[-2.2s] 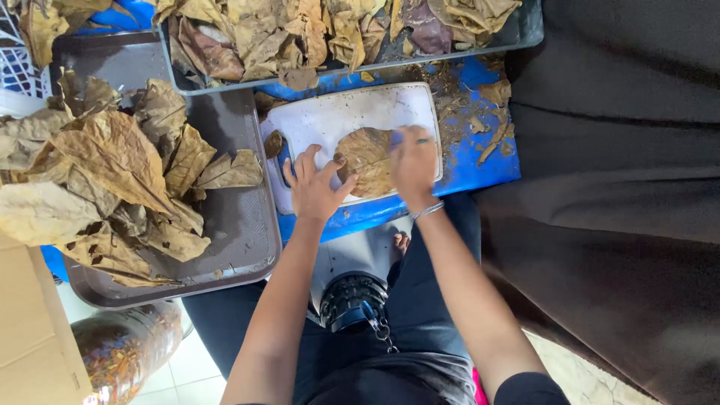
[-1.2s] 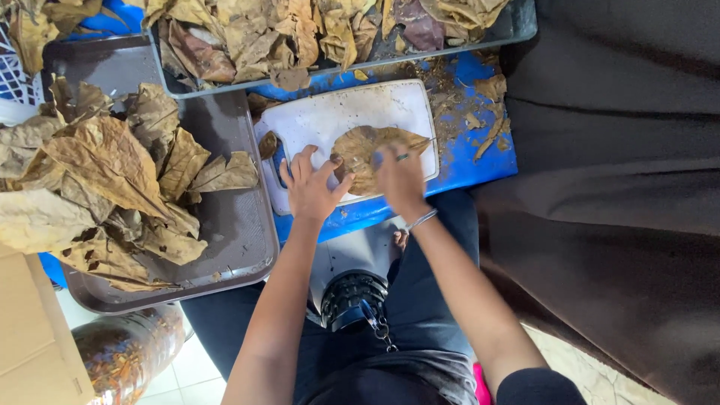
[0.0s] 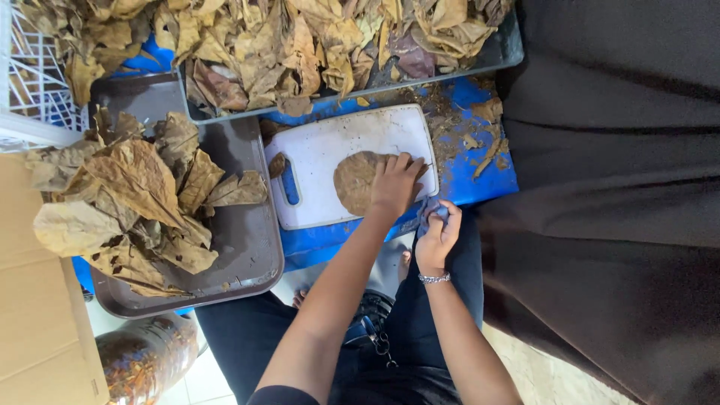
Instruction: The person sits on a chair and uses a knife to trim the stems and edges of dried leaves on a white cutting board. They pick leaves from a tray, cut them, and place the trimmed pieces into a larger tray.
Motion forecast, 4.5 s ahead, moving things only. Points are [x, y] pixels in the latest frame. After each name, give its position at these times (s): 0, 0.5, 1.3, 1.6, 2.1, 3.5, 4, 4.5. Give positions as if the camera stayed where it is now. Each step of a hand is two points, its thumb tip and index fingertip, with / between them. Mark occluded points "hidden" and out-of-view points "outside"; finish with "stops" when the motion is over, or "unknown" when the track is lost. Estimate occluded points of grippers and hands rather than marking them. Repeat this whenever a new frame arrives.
broad oval dried leaf: [369, 182] [395, 162] [367, 177] [362, 168] [105, 184] [161, 181] [162, 169] [153, 168]
crumpled blue-purple cloth: [434, 211] [438, 209] [385, 175] [431, 166] [397, 202] stops
left hand: [423, 185]/[420, 162] [382, 128]/[381, 124] [338, 195]/[335, 191] [324, 194]/[325, 194] [108, 258]/[90, 231] [193, 219]/[184, 205] [178, 217]/[174, 202] [170, 218]/[162, 202]
right hand: [433, 213]/[435, 200] [441, 207]/[445, 196] [384, 177]/[381, 165] [434, 163]/[435, 152] [395, 208]/[396, 194] [312, 277]/[311, 239] unknown

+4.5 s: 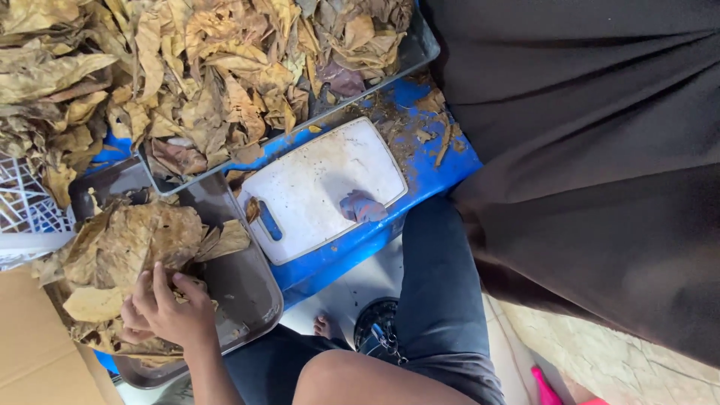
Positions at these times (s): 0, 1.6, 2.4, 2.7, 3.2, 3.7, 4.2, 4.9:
broad oval dried leaf: [148, 240] [161, 248] stops
narrow folded dried leaf: hidden hidden hidden hidden [218, 101] [335, 210] [345, 215] [350, 211]
left hand: [173, 279]/[162, 267] [258, 221]/[244, 210] [193, 107]/[169, 85] [182, 101]/[181, 95] [242, 144]/[248, 148] [319, 229]/[336, 225] [341, 228]/[345, 225] [337, 219]/[342, 222]

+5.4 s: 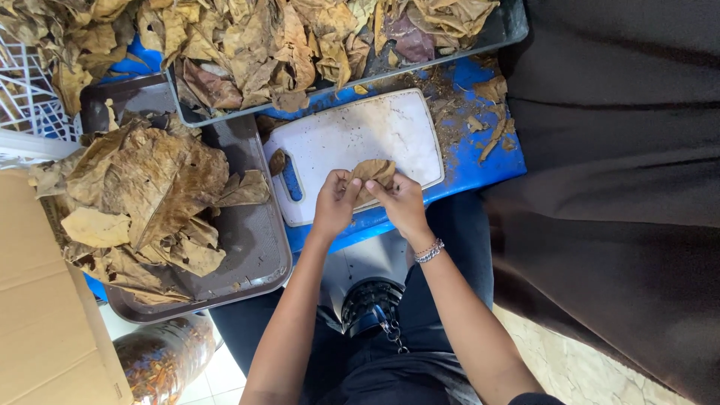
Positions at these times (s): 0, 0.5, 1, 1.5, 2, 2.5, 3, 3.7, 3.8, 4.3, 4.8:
crumpled blue-purple cloth: hidden hidden [388, 181] [347, 176] [360, 157] [376, 144] [353, 150] [364, 153] [376, 140] [347, 165] [355, 170]
narrow folded dried leaf: [370, 177] [364, 169] [363, 164] [364, 157] [360, 165] [368, 164] [358, 166] [359, 168] [363, 166] [349, 162] [355, 162]
small tan leaf fragment: hidden hidden hidden hidden hidden hidden hidden hidden [387, 126] [404, 117] [404, 117]
left hand: [357, 179]/[356, 179] [365, 179]/[358, 173] [358, 178]/[347, 172] [350, 179]/[339, 172] [350, 183]/[345, 187] stops
right hand: [367, 181]/[374, 192] [372, 177]/[379, 183] [384, 181]/[396, 167] [350, 182]/[351, 163] [365, 159]/[371, 146] [378, 148]/[383, 134] [355, 155]/[357, 145] [366, 159]/[368, 147] [378, 145]/[382, 133] [355, 169]/[354, 154] [362, 174]/[363, 161]

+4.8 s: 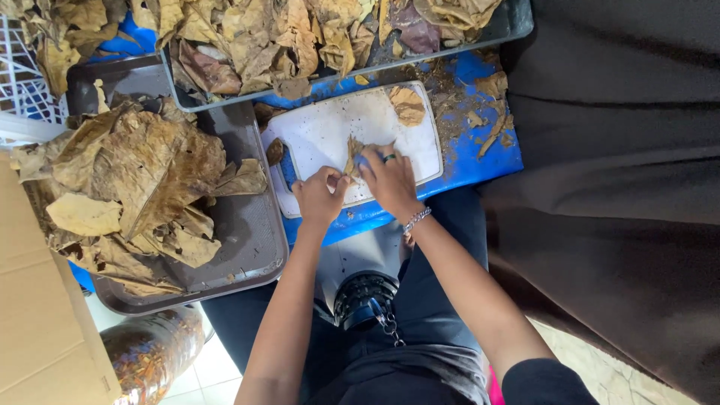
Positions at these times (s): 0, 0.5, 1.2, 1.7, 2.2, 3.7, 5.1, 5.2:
crumpled blue-purple cloth: [362, 162] [361, 164] [387, 144] [428, 169] [415, 177] [373, 145] [414, 142] [412, 141]
narrow folded dried leaf: [354, 155] [354, 158] [362, 162] [369, 166] [371, 160] [362, 170] [340, 167] [296, 170]
left hand: [347, 179]/[340, 182] [348, 182]/[340, 184] [348, 180]/[340, 183] [346, 172]/[346, 173] [362, 181]/[358, 187] [361, 194]/[352, 187] [332, 195]/[323, 174] [298, 199]/[280, 182]
right hand: [361, 168]/[362, 155] [361, 170]/[361, 156] [383, 148]/[386, 135] [427, 164]/[432, 152] [408, 173]/[415, 162] [365, 154]/[365, 135] [411, 139]/[418, 120] [409, 137]/[413, 120]

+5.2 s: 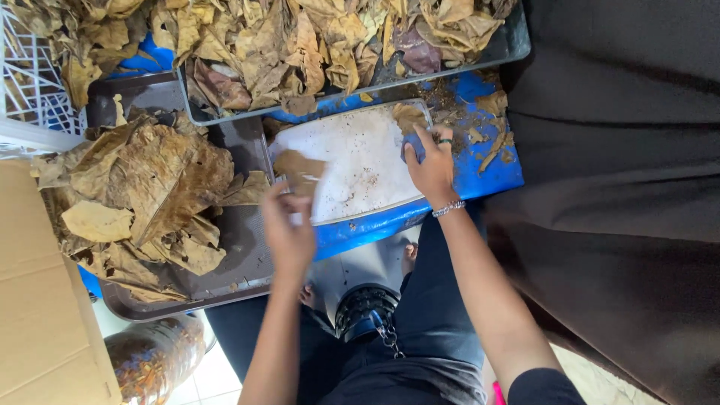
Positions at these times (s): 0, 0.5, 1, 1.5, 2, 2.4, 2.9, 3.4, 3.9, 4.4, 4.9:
crumpled blue-purple cloth: [413, 146] [391, 164] [392, 182] [392, 180] [385, 165] [387, 155] [370, 178] [380, 183] [386, 154] [397, 153] [393, 152]
narrow folded dried leaf: [299, 171] [70, 208] [50, 209] stops
small tan leaf fragment: [408, 117] [385, 145] [380, 166] [368, 173] [369, 175] [372, 174] [361, 172] [369, 160] [375, 173] stops
left hand: [301, 199]/[284, 182] [102, 228]/[66, 231] [323, 188]/[319, 204] [365, 179]/[357, 176] [366, 181]/[358, 175] [366, 184]/[358, 175] [362, 186]/[360, 173] [364, 182]/[358, 176] stops
right hand: [410, 143]/[414, 126] [389, 168]/[387, 152] [386, 186]/[378, 173] [385, 183]/[377, 167] [384, 170]/[377, 156] [387, 165]/[377, 149] [376, 179]/[367, 164] [377, 184]/[388, 173] [384, 159]/[382, 145] [391, 158]/[391, 141] [391, 159]/[390, 144]

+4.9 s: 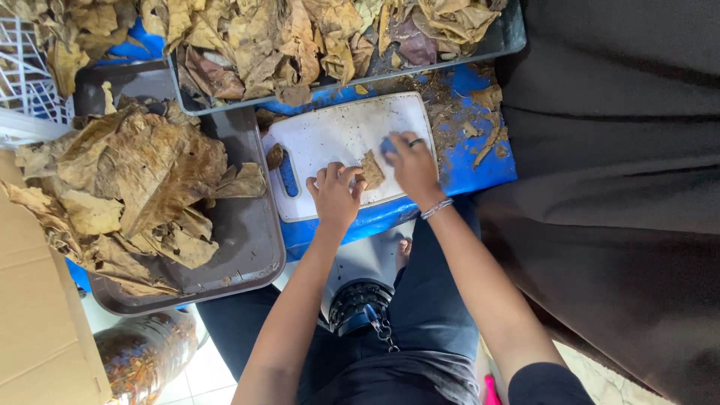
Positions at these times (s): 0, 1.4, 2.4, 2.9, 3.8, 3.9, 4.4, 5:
crumpled blue-purple cloth: [389, 147] [377, 181] [380, 178] [379, 178] [377, 182] [386, 176] [418, 187] [418, 181]
small tan leaf fragment: [371, 170] [361, 179] [362, 184] [367, 178] [375, 169] [376, 173] [381, 172] [362, 157]
left hand: [362, 182]/[359, 174] [361, 174]/[362, 174] [368, 186]/[362, 180] [363, 184]/[364, 185] [366, 184]/[365, 182] [366, 182]/[366, 182] [378, 186]/[368, 180] [358, 174]/[355, 175]
right hand: [387, 154]/[386, 140] [371, 181]/[375, 165] [381, 176]/[385, 161] [380, 182]/[379, 168] [377, 182]/[375, 171] [386, 177]/[383, 166] [412, 185]/[416, 174] [416, 177]/[417, 166]

